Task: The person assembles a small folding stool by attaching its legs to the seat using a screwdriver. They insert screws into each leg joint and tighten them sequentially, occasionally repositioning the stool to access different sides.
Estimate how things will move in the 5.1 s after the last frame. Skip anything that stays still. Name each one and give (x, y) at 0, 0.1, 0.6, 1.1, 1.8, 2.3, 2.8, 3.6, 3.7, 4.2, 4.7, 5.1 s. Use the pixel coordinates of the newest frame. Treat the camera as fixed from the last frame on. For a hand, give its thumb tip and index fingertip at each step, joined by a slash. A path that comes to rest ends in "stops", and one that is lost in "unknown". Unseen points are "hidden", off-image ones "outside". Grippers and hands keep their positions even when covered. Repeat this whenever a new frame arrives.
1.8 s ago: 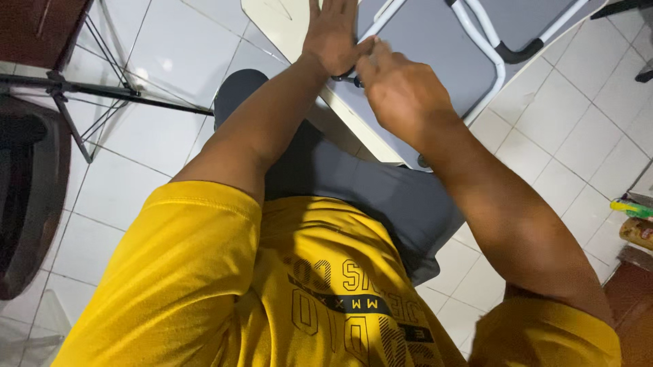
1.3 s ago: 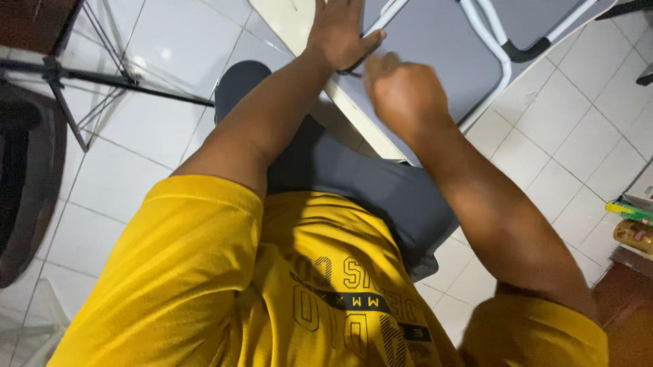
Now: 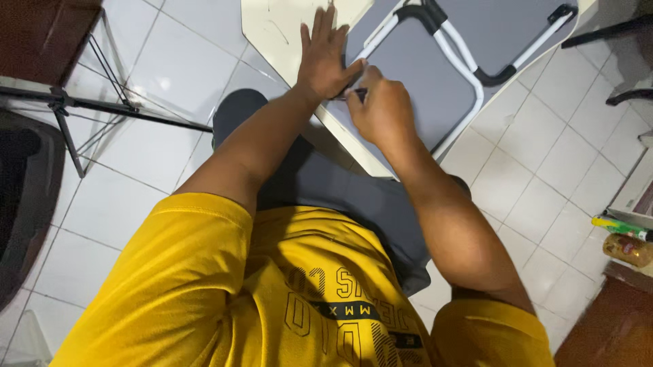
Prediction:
blue-handled screwdriver: (357, 94) (361, 89) (357, 97) (354, 105) (355, 99) (411, 108) (403, 132) (413, 144) (413, 146) (368, 149) (371, 157) (366, 157)
left hand: (363, 63)/(343, 27) (360, 59)/(342, 27) (331, 110)/(335, 83) (334, 108)/(335, 84) (328, 103)/(332, 79) (303, 85)/(309, 63) (315, 27)/(317, 16) (321, 17)/(319, 9) (320, 21)/(317, 15) (320, 103)/(325, 109) (320, 117)/(325, 124) (316, 116)/(321, 123)
right hand: (347, 97)/(360, 85) (348, 92)/(363, 82) (345, 117)/(353, 101) (354, 117)/(364, 103) (354, 103)/(369, 93) (432, 116)/(432, 114) (425, 147)/(427, 139) (435, 160)/(436, 150) (435, 163)/(435, 153) (394, 166)/(392, 156) (395, 174)/(393, 163) (386, 177)/(387, 166)

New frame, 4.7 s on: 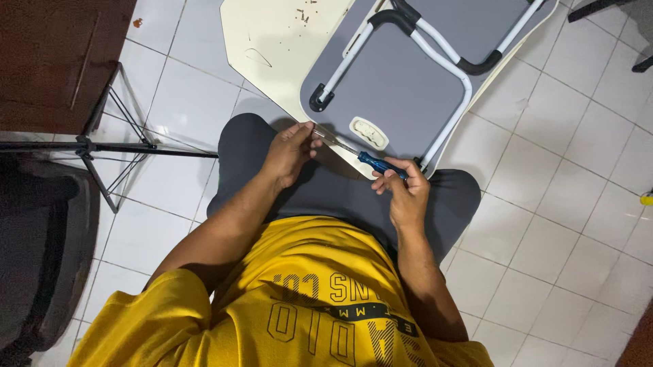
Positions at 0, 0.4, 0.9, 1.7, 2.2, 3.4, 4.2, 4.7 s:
blue-handled screwdriver: (362, 156) (357, 158) (348, 162) (345, 163) (343, 159) (351, 109) (345, 69) (356, 74)
small screw: (313, 131) (311, 127) (306, 129) (305, 128) (310, 127) (320, 88) (314, 72) (319, 77)
left hand: (308, 124)/(314, 130) (304, 124)/(310, 130) (300, 123)/(306, 132) (301, 120)/(307, 128) (307, 118)/(311, 126) (315, 85)/(317, 90) (316, 79)/(317, 76) (317, 81)/(320, 71)
right hand: (388, 170)/(385, 159) (379, 174)/(379, 163) (365, 183)/(366, 171) (347, 176)/(355, 162) (349, 173)/(352, 157) (359, 126)/(361, 109) (357, 79)/(356, 66) (371, 83)/(368, 70)

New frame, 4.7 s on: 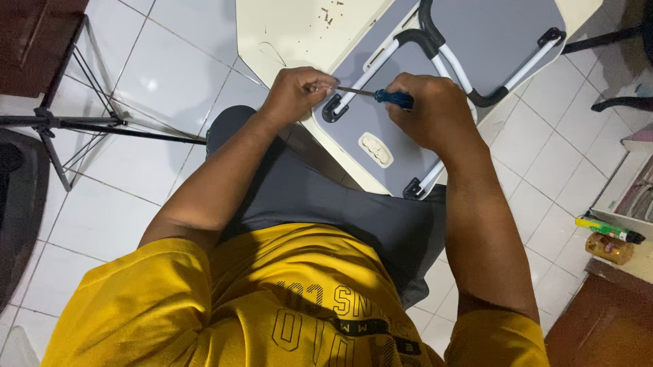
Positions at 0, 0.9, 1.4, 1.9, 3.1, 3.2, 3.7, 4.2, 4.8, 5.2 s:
blue-handled screwdriver: (379, 96) (362, 80) (357, 76) (357, 86) (347, 78) (341, 89) (350, 113) hidden hidden hidden
left hand: (330, 91)/(335, 81) (332, 101)/(338, 98) (332, 100)/(338, 98) (330, 128)/(331, 98) (364, 83)/(368, 75) (362, 68)/(362, 77) (365, 92)/(368, 107) (385, 87)/(384, 41) (400, 69)/(397, 42) (381, 51)/(368, 82)
right hand: (392, 108)/(392, 94) (366, 88)/(372, 67) (353, 82)/(364, 65) (359, 90)/(371, 68) (379, 58)/(377, 67) (398, 74)/(391, 84) (350, 120)/(353, 115) (322, 101)/(334, 81) (332, 96)/(339, 74) (336, 91)/(352, 69)

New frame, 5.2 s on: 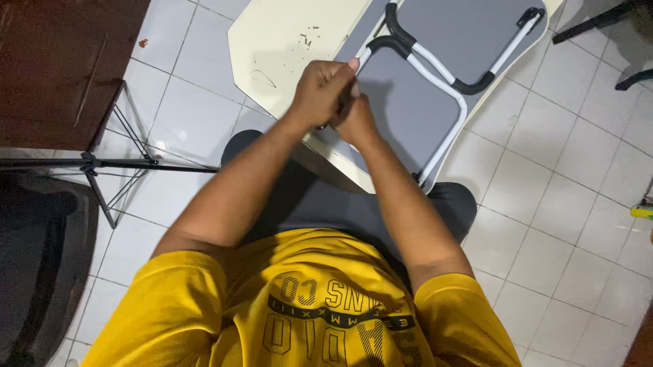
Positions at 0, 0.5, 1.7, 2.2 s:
left hand: (353, 64)/(348, 93) (347, 79)/(353, 91) (339, 63)/(349, 66) (344, 104)/(340, 119)
right hand: (326, 107)/(339, 85) (328, 108)/(334, 106) (330, 119)/(335, 105) (365, 122)/(391, 103)

